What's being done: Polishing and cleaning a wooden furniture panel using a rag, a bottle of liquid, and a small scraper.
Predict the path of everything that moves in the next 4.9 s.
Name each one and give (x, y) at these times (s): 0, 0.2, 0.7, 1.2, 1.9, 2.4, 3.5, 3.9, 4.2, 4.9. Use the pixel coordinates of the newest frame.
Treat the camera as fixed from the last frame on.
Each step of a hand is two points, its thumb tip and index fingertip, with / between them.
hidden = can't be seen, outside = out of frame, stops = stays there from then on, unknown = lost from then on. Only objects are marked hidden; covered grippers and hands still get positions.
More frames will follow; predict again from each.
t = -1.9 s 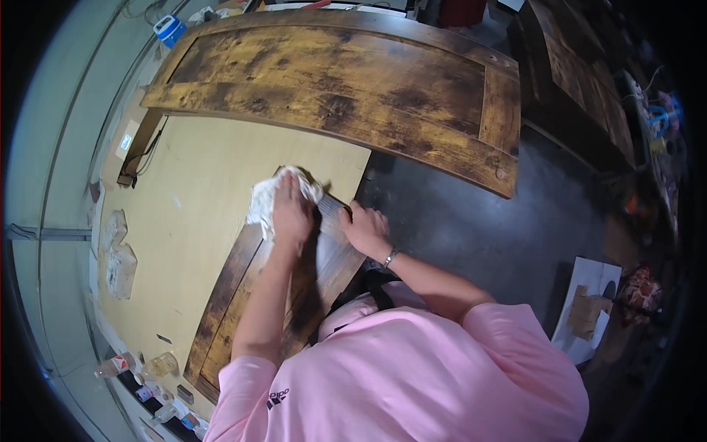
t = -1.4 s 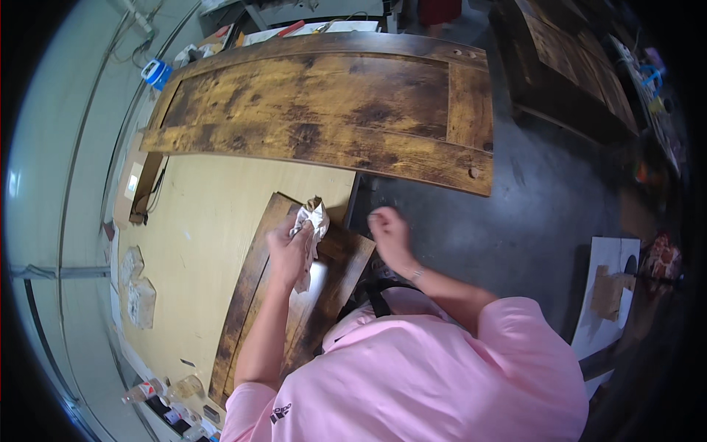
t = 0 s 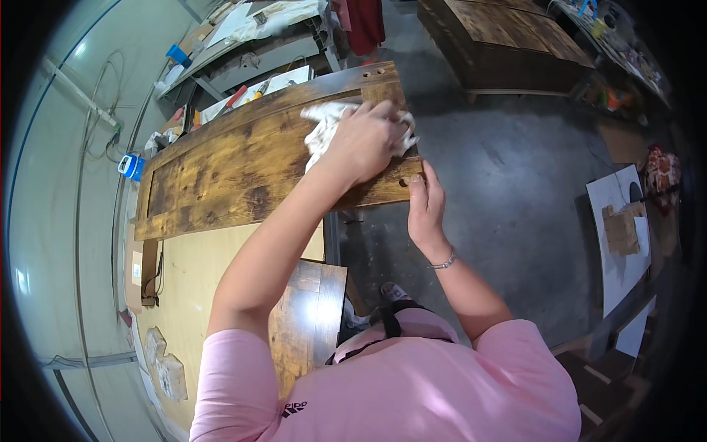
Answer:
brown wooden furniture panel: (296, 331) (296, 331) (296, 331) (296, 331) (296, 371) (299, 380) (261, 370) (263, 370) (294, 440) (298, 418)
white rag: (348, 130) (329, 132) (342, 136) (289, 275) outside outside outside outside outside outside
left hand: (389, 143)/(401, 132) (377, 137)/(383, 128) (392, 146)/(396, 130) (279, 295)/(285, 277) outside outside outside outside outside outside
right hand: (415, 176)/(412, 157) (408, 175)/(407, 154) (406, 176)/(405, 159) (395, 214)/(394, 198) (287, 281)/(277, 262) (281, 229)/(280, 213) (200, 198)/(202, 191) (205, 193)/(206, 188) (284, 162)/(280, 195) (306, 187)/(303, 204)

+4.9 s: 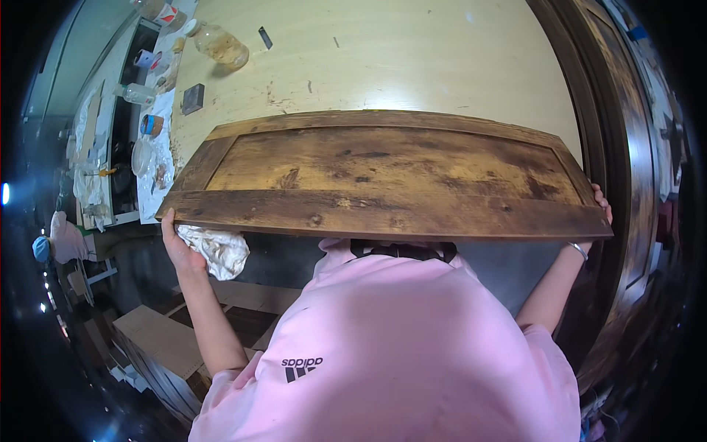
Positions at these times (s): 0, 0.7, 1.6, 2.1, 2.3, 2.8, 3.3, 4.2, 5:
brown wooden furniture panel: (387, 175) (416, 185) (386, 146) (377, 163) (375, 166) (379, 166) (380, 190) (473, 209) (475, 211)
white rag: (219, 250) (374, 179) (259, 76) stops
small metal scraper blade: hidden hidden (200, 204) (172, 216) (161, 221) (151, 178) (117, 195) (472, 158) (469, 155)
left hand: (171, 210)/(179, 197) (494, 125)/(481, 127) (160, 200)/(162, 199) (204, 209)/(200, 208) (149, 218)/(153, 213) (152, 182)/(159, 172) (105, 187)/(109, 184) (463, 157)/(465, 152) (457, 152)/(458, 149)
right hand: (607, 208)/(601, 206) (605, 209)/(599, 208) (616, 199)/(610, 190) (613, 211)/(606, 211) (616, 216)/(609, 217) (613, 206)/(607, 210) (620, 220)/(609, 214) (615, 224)/(603, 216) (613, 221)/(602, 215)

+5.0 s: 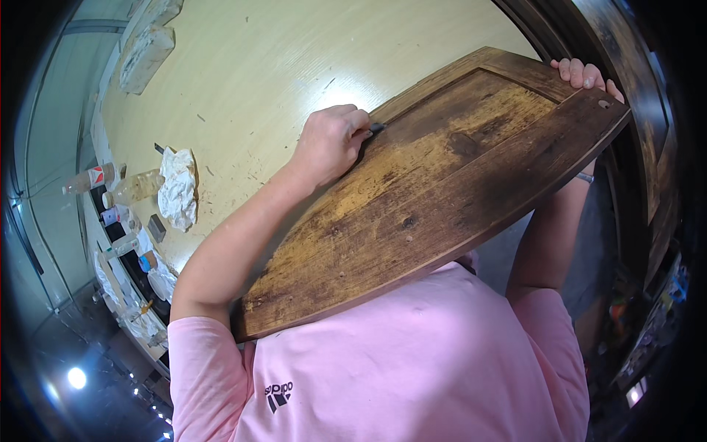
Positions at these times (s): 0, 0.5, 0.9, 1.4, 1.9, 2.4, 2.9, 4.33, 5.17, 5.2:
brown wooden furniture panel: (414, 190) (416, 191) (418, 191) (417, 191) (419, 191) (405, 194) (410, 194) (334, 180) (356, 165) (354, 166)
small metal scraper blade: (374, 128) (373, 125) (375, 127) (378, 126) (377, 121) (233, 185) (314, 171) (191, 282) (215, 235) (217, 230)
left hand: (363, 132)/(362, 130) (363, 126)/(362, 126) (365, 129)/(361, 128) (368, 128)/(366, 123) (366, 120)/(365, 113) (233, 171)/(236, 175) (315, 165)/(317, 163) (180, 276)/(180, 276) (213, 237)/(214, 237) (223, 232)/(223, 231)
right hand: (610, 87)/(590, 88) (609, 82)/(592, 89) (613, 87)/(593, 88) (611, 88)/(590, 89) (611, 89)/(590, 92) (608, 94)/(587, 97) (604, 108)/(584, 115) (522, 75)/(516, 75) (496, 67)/(506, 80) (494, 68)/(505, 80)

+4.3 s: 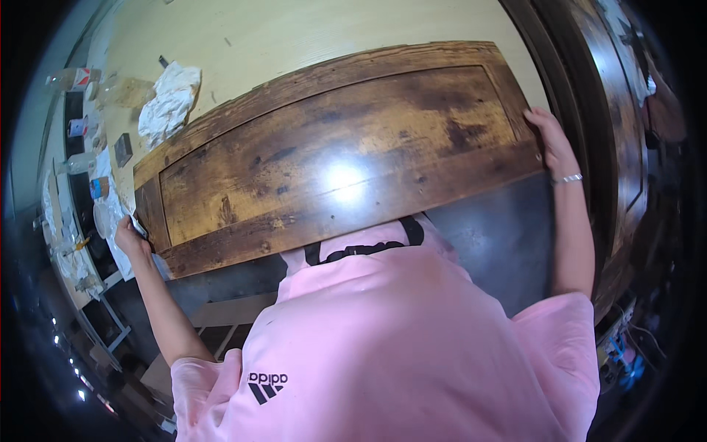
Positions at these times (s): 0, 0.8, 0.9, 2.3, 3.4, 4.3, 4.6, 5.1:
brown wooden furniture panel: (337, 149) (349, 149) (347, 149) (328, 150) (322, 149) stops
small metal scraper blade: (138, 227) (190, 173) (197, 167) (233, 222) (233, 215) (322, 199) (322, 200) (207, 229)
left hand: (127, 218)/(127, 217) (183, 176)/(184, 176) (197, 173)/(198, 172) (226, 227)/(225, 222) (225, 220)/(224, 215) (309, 202)/(310, 199) (310, 203)/(311, 200) (302, 207)/(302, 206)
right hand: (529, 114)/(523, 113) (507, 102)/(511, 116) (506, 102)/(510, 115) (519, 89)/(520, 113) (532, 92)/(523, 95) stops

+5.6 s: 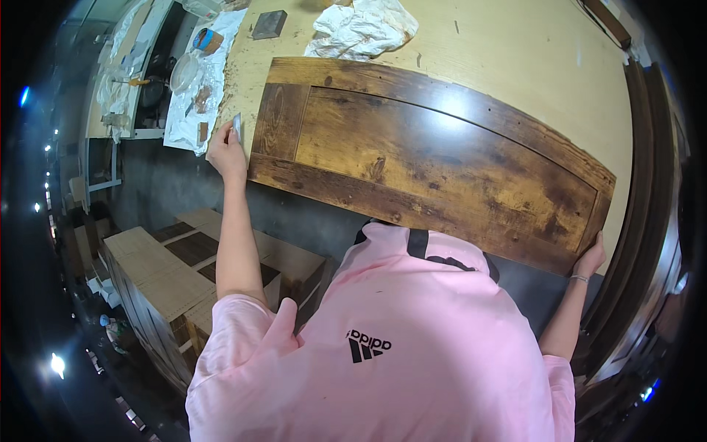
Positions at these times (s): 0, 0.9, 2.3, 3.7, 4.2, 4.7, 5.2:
brown wooden furniture panel: (431, 155) (444, 153) (443, 148) (442, 139) stops
white rag: (362, 29) (362, 29) (362, 29) (433, 184) (405, 170) (508, 247) (508, 306)
small metal scraper blade: (236, 126) (288, 113) (272, 100) (249, 88) stops
small whitish polishing pad: hidden hidden hidden (200, 128) (326, 140) (519, 190) hidden
left hand: (232, 132)/(230, 122) (282, 118)/(283, 112) (265, 105)/(264, 98) (199, 127)/(193, 126) (196, 127)/(193, 128) (505, 189)/(514, 182) (564, 213)/(571, 225)
right hand: (601, 231)/(592, 232) (601, 229)/(588, 240) (601, 229)/(591, 238) (454, 188)/(451, 169) (414, 198)/(424, 186) (506, 266)/(516, 256) (501, 308)/(509, 303)

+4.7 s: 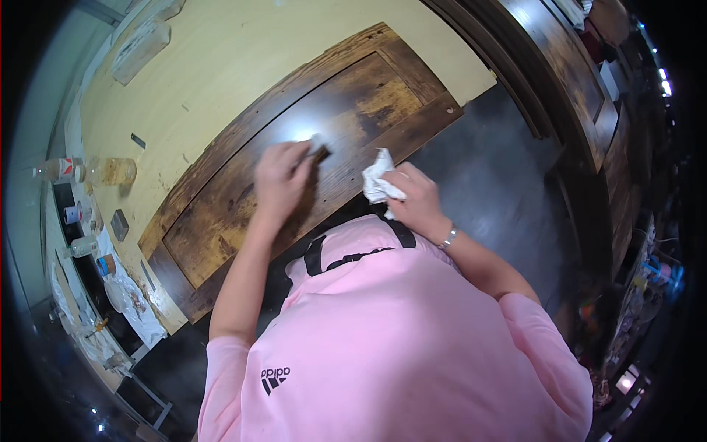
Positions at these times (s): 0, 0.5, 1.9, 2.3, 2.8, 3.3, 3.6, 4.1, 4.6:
white rag: (381, 179) (465, 204) (466, 197) (470, 200) (469, 198) (463, 188) (468, 192) (463, 196) (457, 171)
small whitish polishing pad: (317, 145) hidden (432, 96) (441, 89) (406, 114) (420, 130) (459, 121) (458, 120) (355, 195)
left hand: (306, 158)/(305, 146) (389, 100)/(407, 98) (421, 107)/(434, 97) (432, 97)/(446, 89) (397, 126)/(402, 114) (411, 148)/(420, 133) (454, 135)/(464, 123) (456, 137)/(461, 128) (360, 215)/(359, 203)
right hand: (391, 196)/(385, 180) (467, 210)/(468, 198) (468, 197)/(469, 187) (471, 200)/(472, 192) (470, 197)/(470, 190) (462, 187)/(462, 178) (468, 192)/(468, 184) (465, 195)/(465, 187) (457, 167)/(455, 159)

